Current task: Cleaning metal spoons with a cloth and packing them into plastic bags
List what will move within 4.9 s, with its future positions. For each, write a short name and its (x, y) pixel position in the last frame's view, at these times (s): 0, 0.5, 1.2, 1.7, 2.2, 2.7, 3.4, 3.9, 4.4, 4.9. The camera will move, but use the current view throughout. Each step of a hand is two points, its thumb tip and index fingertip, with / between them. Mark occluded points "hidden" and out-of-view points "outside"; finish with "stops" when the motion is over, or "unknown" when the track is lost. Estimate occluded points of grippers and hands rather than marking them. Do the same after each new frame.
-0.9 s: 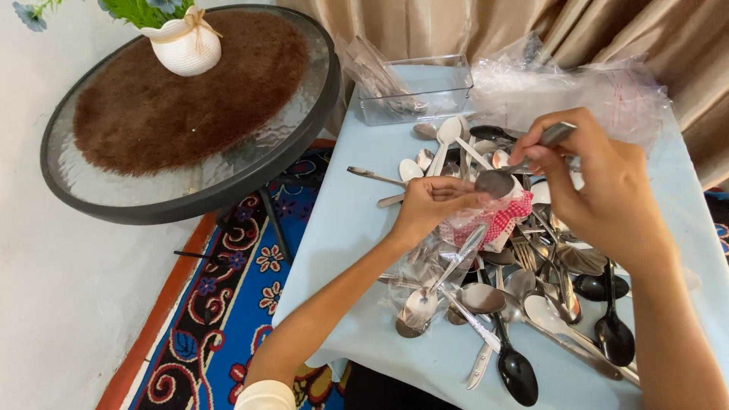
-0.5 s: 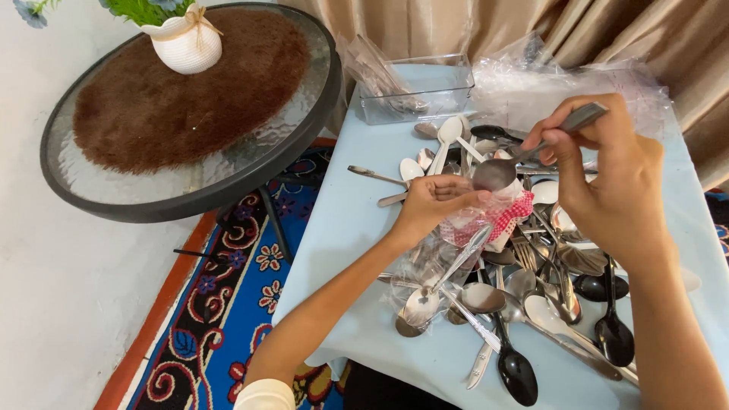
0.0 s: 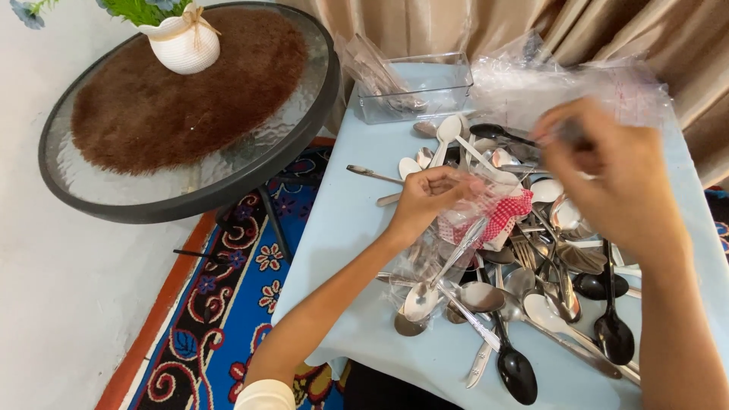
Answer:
plain metal spoon: (569, 142) (573, 175) (589, 147) (602, 124) (565, 132) (533, 151) (550, 159) (488, 169) (454, 164) (474, 200)
clear plastic bag: (444, 251) (448, 246) (449, 242) (451, 245) (450, 246) (451, 247) (451, 247) (452, 244) (463, 202) (506, 177)
metal spoon with patterned handle: (444, 271) (444, 270) (445, 267) (445, 271) (443, 272) (443, 275) (447, 274) (449, 273) (460, 245) (507, 209)
left hand: (474, 189)/(476, 179) (471, 183)/(475, 177) (476, 194)/(466, 184) (479, 198)/(469, 190) (478, 197)/(474, 184) (482, 204)/(479, 185) (479, 198)/(485, 183) (479, 194)/(480, 184) (465, 151)/(458, 133) (513, 131)/(505, 105)
right hand: (548, 142)/(540, 137) (484, 189)/(490, 186) (500, 177)/(504, 168) (605, 101)/(583, 103) (593, 112)/(580, 115) (535, 128)/(539, 144) (556, 133)/(555, 143) (508, 136)/(490, 127) (487, 176)/(469, 161) (528, 152)/(534, 145)

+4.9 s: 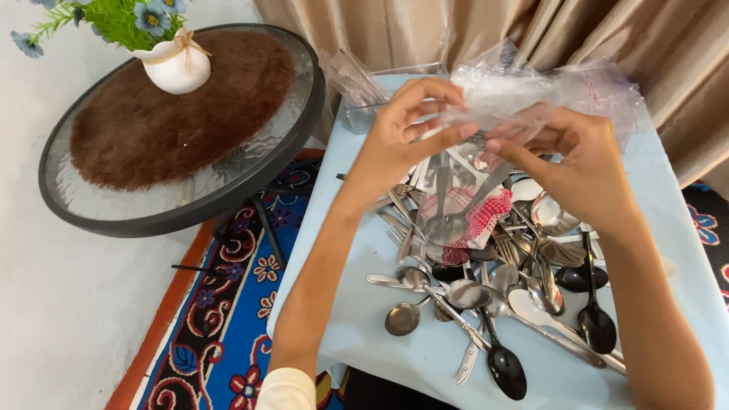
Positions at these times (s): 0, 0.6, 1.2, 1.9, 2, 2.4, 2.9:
plain metal spoon: (442, 196) (444, 204) (446, 205) (444, 204) (444, 203) (441, 204) (456, 182)
clear plastic bag: (469, 173) (475, 170) (478, 169) (480, 165) (481, 163) (479, 157) (485, 132)
metal spoon with patterned handle: (472, 203) (483, 211) (483, 211) (480, 210) (479, 209) (475, 209) (494, 185)
left hand: (467, 130)/(461, 108) (453, 124)/(437, 103) (450, 118)/(444, 110) (453, 110)/(441, 98) (454, 104)/(439, 90) (446, 96)/(428, 63) (456, 137)/(457, 133)
right hand: (489, 150)/(495, 144) (493, 152)/(519, 156) (498, 147)/(497, 152) (505, 140)/(506, 134) (506, 136)/(509, 130) (489, 177)/(482, 162) (508, 128)/(518, 111)

